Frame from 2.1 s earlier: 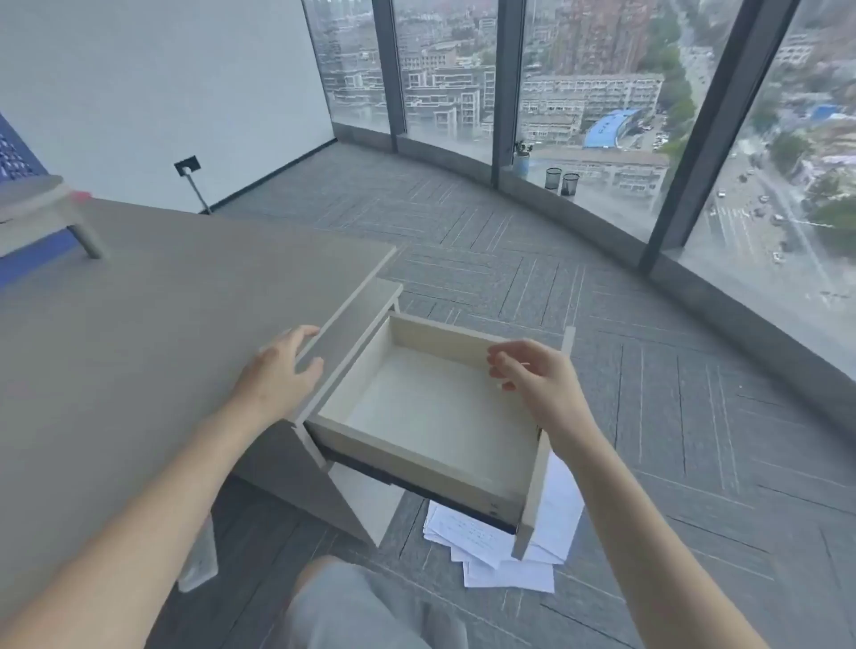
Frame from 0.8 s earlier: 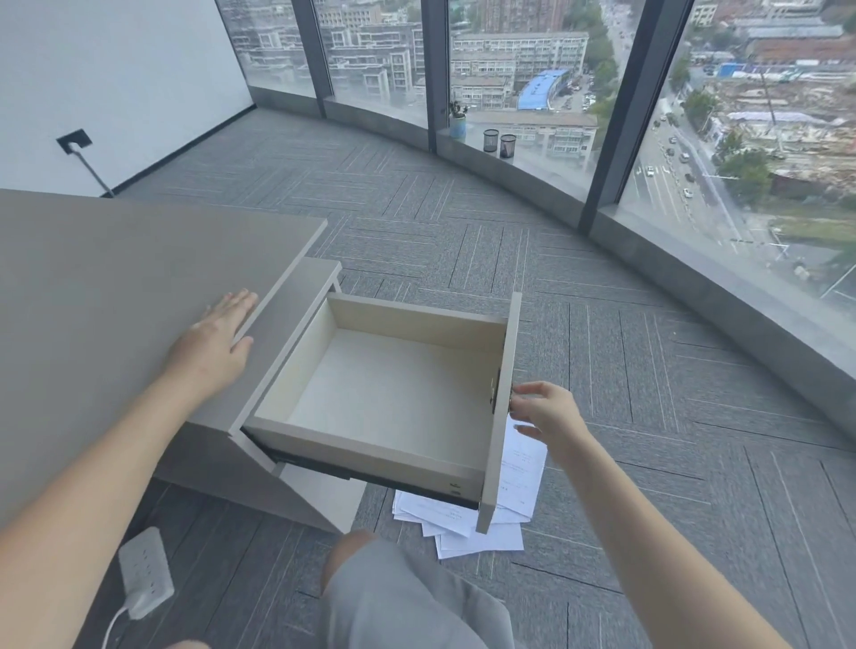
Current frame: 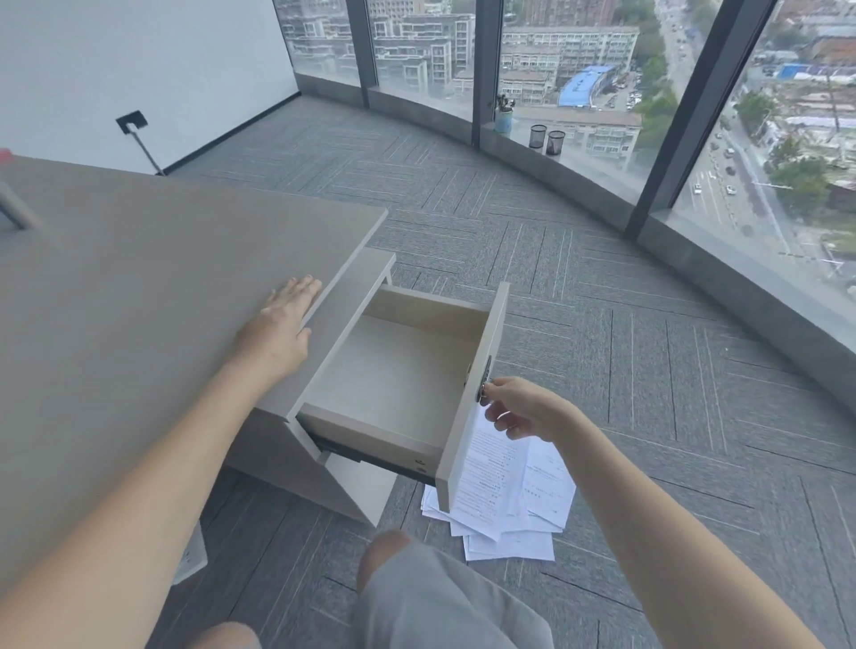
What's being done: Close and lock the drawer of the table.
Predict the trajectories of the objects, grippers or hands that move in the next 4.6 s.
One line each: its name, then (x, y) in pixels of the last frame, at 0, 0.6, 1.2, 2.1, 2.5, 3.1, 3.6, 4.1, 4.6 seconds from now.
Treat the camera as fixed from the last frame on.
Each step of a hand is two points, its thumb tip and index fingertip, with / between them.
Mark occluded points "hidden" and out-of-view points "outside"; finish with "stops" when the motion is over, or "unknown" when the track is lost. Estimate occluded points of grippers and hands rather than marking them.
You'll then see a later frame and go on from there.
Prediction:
grey cabinet drawer: (415, 385) (388, 376) (370, 365) (357, 345) (355, 343) (357, 352) stops
small metal drawer key: (484, 393) (429, 381) (392, 370) (358, 357) stops
left hand: (299, 323)/(312, 274) (300, 321)/(310, 269) (300, 322)/(311, 270) (298, 322)/(311, 269) (296, 327)/(312, 269) (294, 325)/(312, 268) (300, 328)/(311, 269) (322, 318)/(342, 298) (438, 356)/(447, 335)
right hand: (490, 391)/(486, 406) (440, 376)/(433, 393) (400, 364)/(397, 380) (364, 359)/(361, 371) (363, 362)/(357, 369) (363, 354)/(365, 368) (363, 357)/(366, 357) (406, 353)/(411, 344) (571, 383)/(572, 365)

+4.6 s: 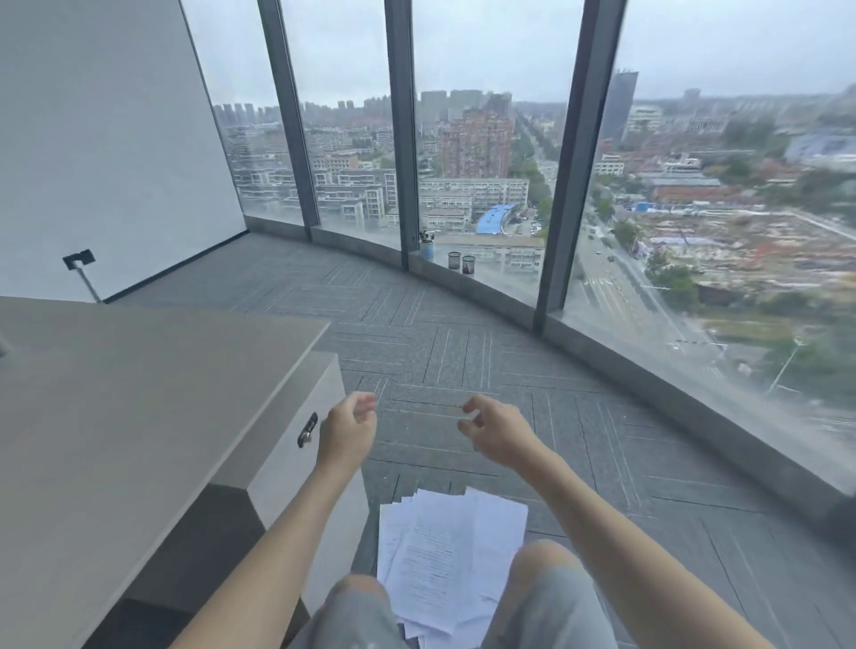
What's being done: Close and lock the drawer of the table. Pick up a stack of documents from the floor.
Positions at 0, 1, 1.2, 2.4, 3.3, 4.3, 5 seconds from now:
stack of printed white documents: (448, 555) (448, 555) (448, 555) (443, 561) (447, 564) (443, 552) (446, 402)
left hand: (368, 415)/(375, 400) (403, 461)/(401, 457) (404, 487)/(402, 485) (398, 551)/(390, 543) (418, 559)/(408, 554) (429, 550)/(418, 564) (426, 411)/(427, 415)
right hand: (460, 422)/(463, 413) (485, 455)/(493, 450) (481, 481)/(487, 479) (486, 555)/(497, 545) (478, 560)/(482, 551) (466, 541)/(462, 529) (478, 399)/(467, 388)

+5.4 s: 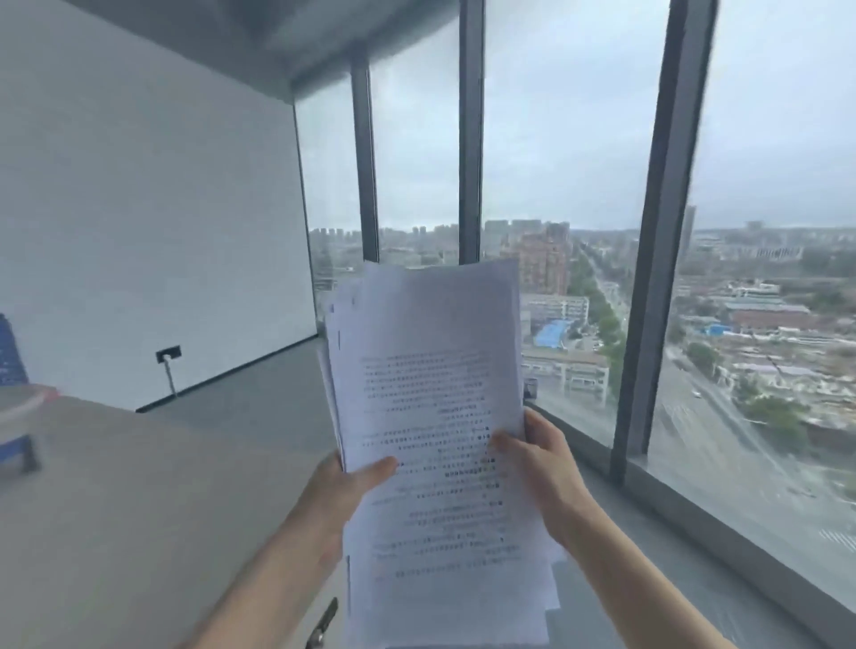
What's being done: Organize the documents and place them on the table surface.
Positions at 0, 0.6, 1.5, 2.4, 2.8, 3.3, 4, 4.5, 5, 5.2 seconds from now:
stack of printed white documents: (435, 455) hidden hidden hidden hidden hidden hidden hidden hidden outside
right hand: (502, 450)/(484, 431) outside unknown

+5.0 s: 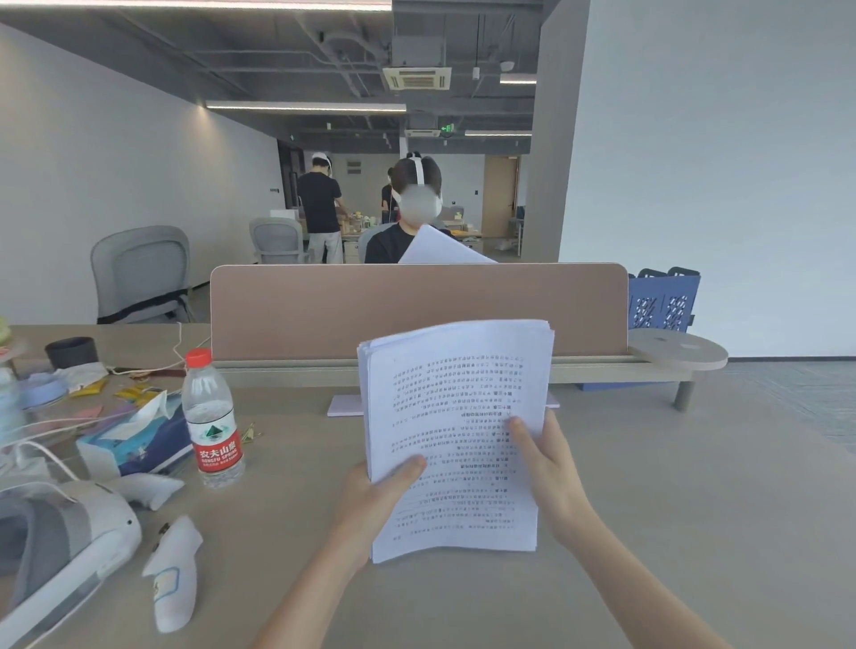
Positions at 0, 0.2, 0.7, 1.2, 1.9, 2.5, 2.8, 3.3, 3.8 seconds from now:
stack of printed white documents: (457, 439) (461, 444) (462, 440) (468, 457) (607, 484) (740, 499) (769, 497) (764, 486) (751, 473)
left hand: (427, 458)/(424, 454) (427, 468)/(424, 463) (426, 491)/(428, 488) (444, 499)/(447, 499) (549, 488)/(562, 502) (678, 501)/(665, 465) (715, 495)/(715, 486) (725, 478)/(714, 472) (728, 473)/(713, 465)
right hand: (512, 415)/(505, 402) (516, 431)/(515, 423) (518, 472)/(517, 478) (542, 493)/(544, 505) (703, 525)/(671, 504) (839, 551)/(814, 532) outside/(833, 518) (853, 494)/(832, 479) (844, 486)/(835, 492)

